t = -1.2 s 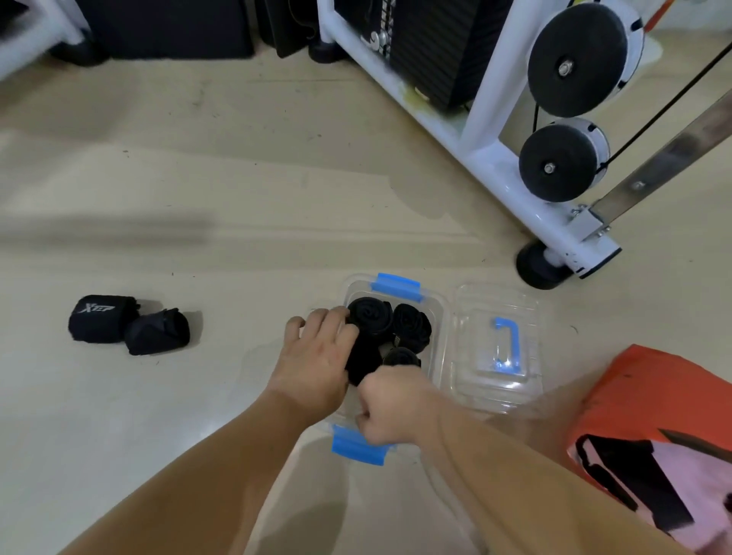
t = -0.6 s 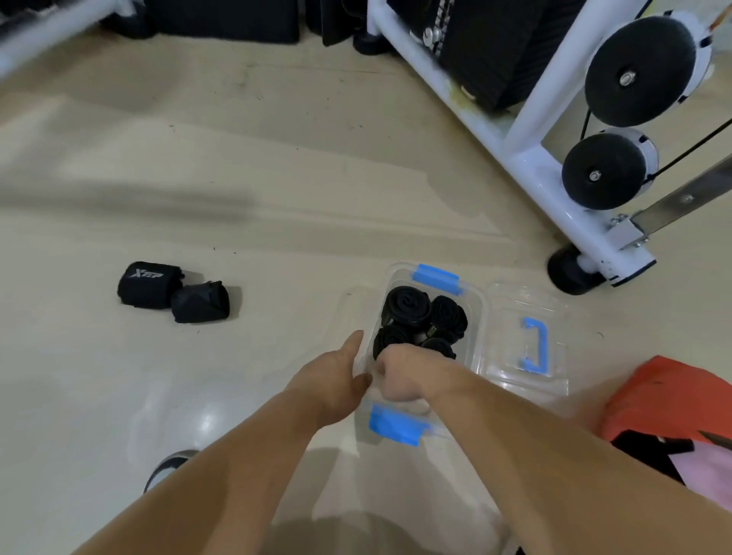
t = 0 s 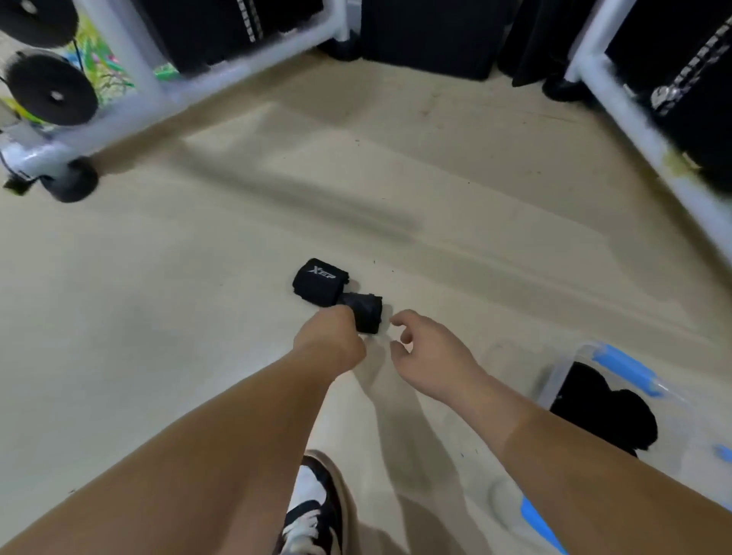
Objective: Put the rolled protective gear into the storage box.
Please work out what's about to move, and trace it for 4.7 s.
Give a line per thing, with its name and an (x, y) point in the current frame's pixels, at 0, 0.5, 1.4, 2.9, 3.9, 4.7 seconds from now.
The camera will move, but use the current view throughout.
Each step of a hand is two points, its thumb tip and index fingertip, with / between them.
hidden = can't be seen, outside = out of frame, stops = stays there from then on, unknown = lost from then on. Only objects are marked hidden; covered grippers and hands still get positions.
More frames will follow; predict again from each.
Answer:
black rolled wrap with white logo: (320, 281) (331, 279) (419, 338) (559, 477) hidden (549, 465)
plain black rolled wrap: (361, 311) (359, 309) (492, 341) (615, 489) (598, 502) hidden
left hand: (350, 338)/(350, 327) (327, 278)/(314, 260) (445, 350)/(413, 322) (581, 470)/(587, 443) (551, 465)/(553, 460) (672, 537)/(640, 500)
right hand: (395, 343)/(391, 321) (363, 317)/(368, 305) (464, 350)/(494, 329) (619, 503)/(609, 470) (609, 500)/(589, 485) (708, 554)/(687, 551)

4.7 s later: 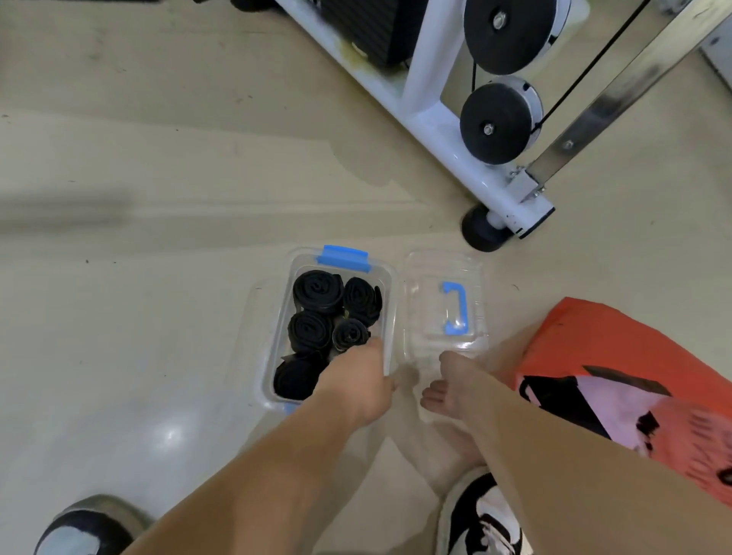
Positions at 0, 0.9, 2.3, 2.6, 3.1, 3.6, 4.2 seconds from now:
clear storage box with blue latches: (328, 330) (328, 330) (269, 307) (267, 306) (269, 307) (260, 354) (256, 326)
clear lid with blue handle: (446, 311) (369, 247) (285, 292) (280, 292) (280, 293) (272, 342) (269, 313)
left hand: (393, 377)/(374, 361) (321, 285)/(330, 311) (197, 341)/(188, 358) (223, 337)/(202, 355) (231, 339)/(235, 347) (174, 345)/(171, 334) (185, 311)/(168, 297)
right hand: (437, 368)/(435, 371) (368, 324)/(382, 309) (274, 317)/(293, 295) (277, 313)/(291, 301) (291, 290)/(304, 295) (310, 306)/(340, 328) (307, 332)/(307, 341)

